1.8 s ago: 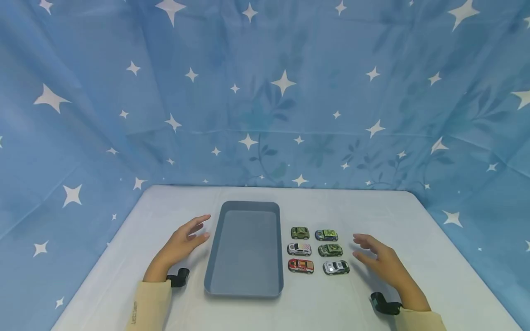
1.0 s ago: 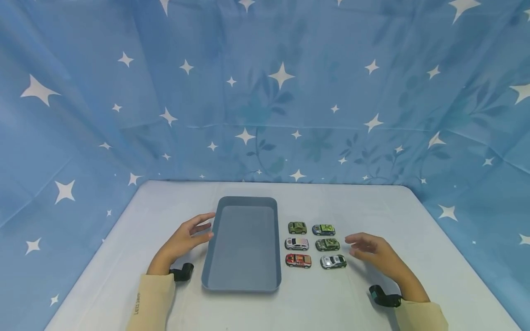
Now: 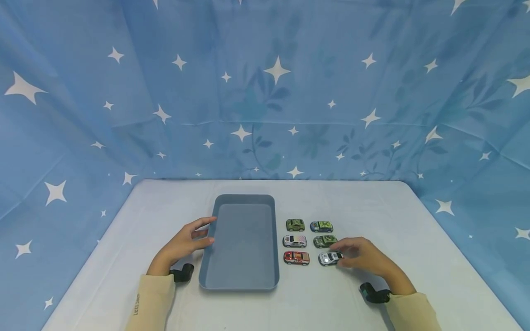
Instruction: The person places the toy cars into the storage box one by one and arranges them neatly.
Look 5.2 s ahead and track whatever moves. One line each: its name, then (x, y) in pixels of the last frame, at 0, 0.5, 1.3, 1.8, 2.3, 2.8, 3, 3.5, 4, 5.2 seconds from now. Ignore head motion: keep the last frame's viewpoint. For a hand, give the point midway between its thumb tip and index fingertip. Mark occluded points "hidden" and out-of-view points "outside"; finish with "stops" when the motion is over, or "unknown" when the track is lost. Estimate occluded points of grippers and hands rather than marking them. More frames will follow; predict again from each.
white and dark green toy police car: (331, 258) (331, 258) (332, 255) (326, 251) (321, 246) (315, 245) (311, 243) (304, 241) (298, 238) (288, 229)
right hand: (337, 260) (336, 262) (336, 258) (330, 253) (325, 249) (317, 247) (314, 246) (308, 243) (302, 239) (291, 230)

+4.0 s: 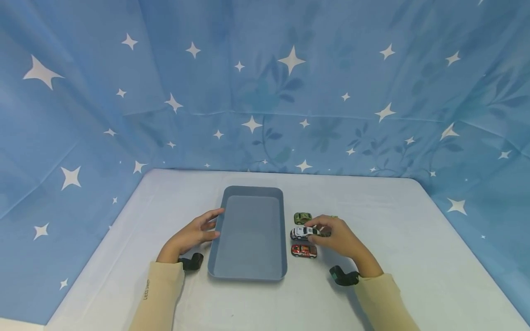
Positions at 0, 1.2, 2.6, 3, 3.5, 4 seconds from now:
white and dark green toy police car: (306, 232) (296, 222) (280, 214) (276, 210) (272, 208) (265, 206)
right hand: (311, 234) (300, 224) (285, 216) (280, 212) (275, 210) (269, 208)

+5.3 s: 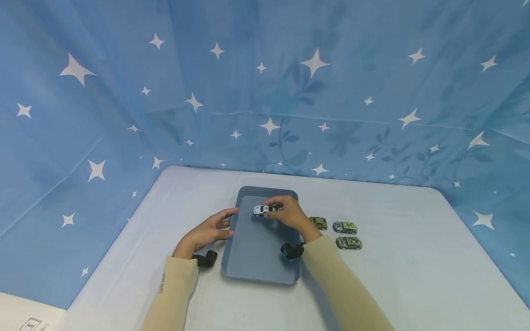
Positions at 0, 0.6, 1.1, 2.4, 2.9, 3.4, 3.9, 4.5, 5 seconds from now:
white and dark green toy police car: (265, 210) (260, 211) (257, 211) (250, 211) stops
right hand: (268, 212) (263, 212) (260, 213) (253, 213) (258, 210) (261, 208) (266, 207) (274, 207) (283, 208)

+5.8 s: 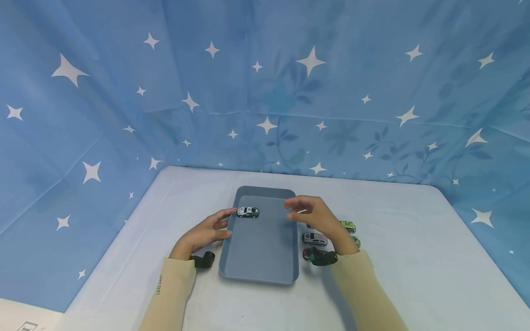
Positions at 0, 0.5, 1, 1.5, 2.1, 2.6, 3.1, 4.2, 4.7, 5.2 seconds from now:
right hand: (291, 211) (298, 214) (306, 217) (315, 220) (326, 222) (333, 223) (341, 225) (353, 236) (354, 240) (352, 243)

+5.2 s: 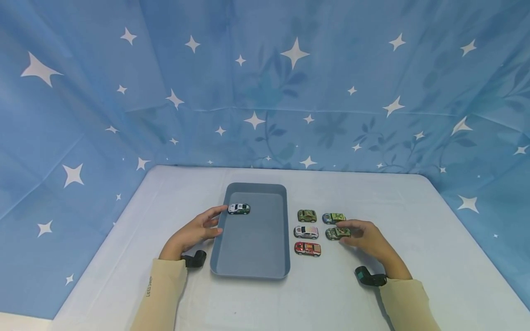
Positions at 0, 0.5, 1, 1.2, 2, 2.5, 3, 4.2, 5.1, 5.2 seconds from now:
green camouflage toy car: (338, 234) (338, 234) (338, 235) (337, 235) (334, 232) (330, 233) (328, 233) (315, 231) (302, 227) (301, 226)
right hand: (342, 235) (342, 236) (342, 239) (342, 238) (338, 236) (334, 235) (332, 234) (319, 232) (308, 228) (306, 228)

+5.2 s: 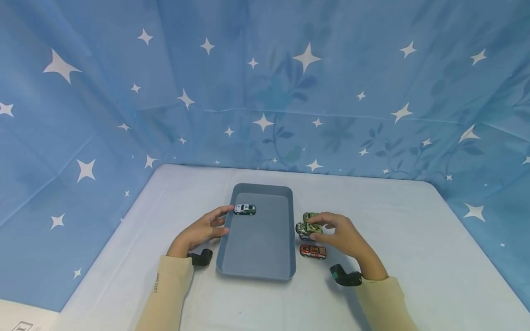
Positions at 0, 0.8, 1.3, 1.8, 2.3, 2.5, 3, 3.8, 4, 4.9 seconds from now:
green camouflage toy car: (309, 228) (300, 229) (294, 227) (288, 226) (281, 223) (279, 222) (272, 220) (265, 220) (264, 220) (256, 220)
right hand: (313, 230) (303, 232) (297, 230) (292, 229) (284, 225) (282, 224) (275, 222) (268, 222) (267, 223) (259, 223)

